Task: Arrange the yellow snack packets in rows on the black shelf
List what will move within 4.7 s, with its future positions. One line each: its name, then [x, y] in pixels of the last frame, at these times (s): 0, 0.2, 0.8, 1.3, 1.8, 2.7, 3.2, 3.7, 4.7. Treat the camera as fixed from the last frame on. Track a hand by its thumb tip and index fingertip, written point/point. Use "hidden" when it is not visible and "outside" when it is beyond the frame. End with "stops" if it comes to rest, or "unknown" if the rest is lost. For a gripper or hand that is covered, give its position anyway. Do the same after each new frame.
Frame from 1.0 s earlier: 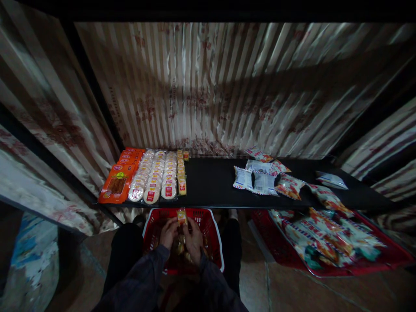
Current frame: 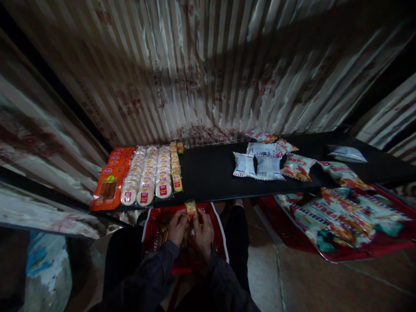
small yellow snack packet: [191, 209] [194, 206] [193, 192] [195, 174] [190, 159] [185, 152] [183, 150] [182, 148] [180, 146]
left hand: [188, 215]/[189, 212] [189, 212]/[191, 209] [187, 199]/[191, 194] [193, 185]/[194, 178] [192, 167]/[191, 163] [184, 158]/[187, 157] stops
right hand: [196, 216]/[196, 210] [198, 214]/[199, 207] [198, 199]/[197, 194] [199, 181]/[198, 177] [194, 165]/[193, 162] [188, 156]/[189, 155] [186, 155]/[187, 153] [185, 155]/[186, 152] [185, 145]/[182, 152]

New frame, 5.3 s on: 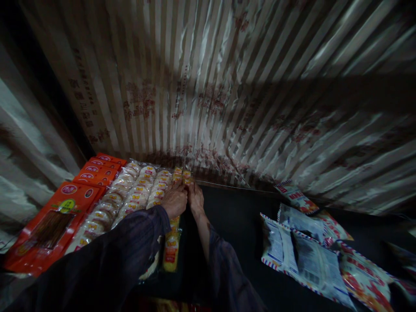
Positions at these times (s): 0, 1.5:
small yellow snack packet: [187, 180] [185, 193]
left hand: [185, 198]/[188, 197] [197, 300]/[204, 276]
right hand: [192, 182]/[187, 181] [197, 251]/[189, 244]

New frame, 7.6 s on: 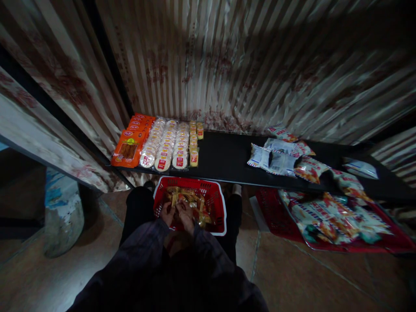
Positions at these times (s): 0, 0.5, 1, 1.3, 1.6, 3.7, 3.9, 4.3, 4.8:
small yellow snack packet: [174, 201] [180, 201] [185, 198] [193, 193] [197, 188] [206, 139] stops
left hand: [175, 206]/[173, 203] [177, 212]/[177, 204] [182, 208]/[184, 201] [189, 203]/[191, 197] [193, 196]/[195, 191] [206, 142]/[206, 143] [206, 142]/[208, 142] [207, 140]/[207, 139] [207, 140]/[205, 138]
right hand: [176, 202]/[177, 202] [178, 203]/[181, 201] [189, 200]/[189, 199] [195, 198]/[196, 195] [199, 193]/[200, 189] [208, 142]/[208, 141] stops

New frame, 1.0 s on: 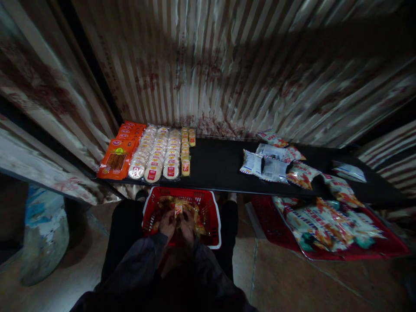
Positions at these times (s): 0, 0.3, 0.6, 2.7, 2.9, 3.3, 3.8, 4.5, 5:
small yellow snack packet: [178, 209] [186, 204] [190, 198] [198, 147] [198, 145] [197, 144] stops
left hand: [174, 220]/[176, 213] [182, 215]/[183, 208] [185, 208]/[187, 202] [197, 150]/[198, 151] [197, 150]/[199, 150] [198, 147]/[198, 147] stops
right hand: [181, 212]/[181, 211] [188, 209]/[189, 205] [192, 204]/[193, 199] [199, 149]/[200, 148] [199, 148]/[199, 147] [198, 147]/[198, 146] [199, 146]/[199, 145] [196, 146]/[197, 145] [200, 141]/[198, 142]

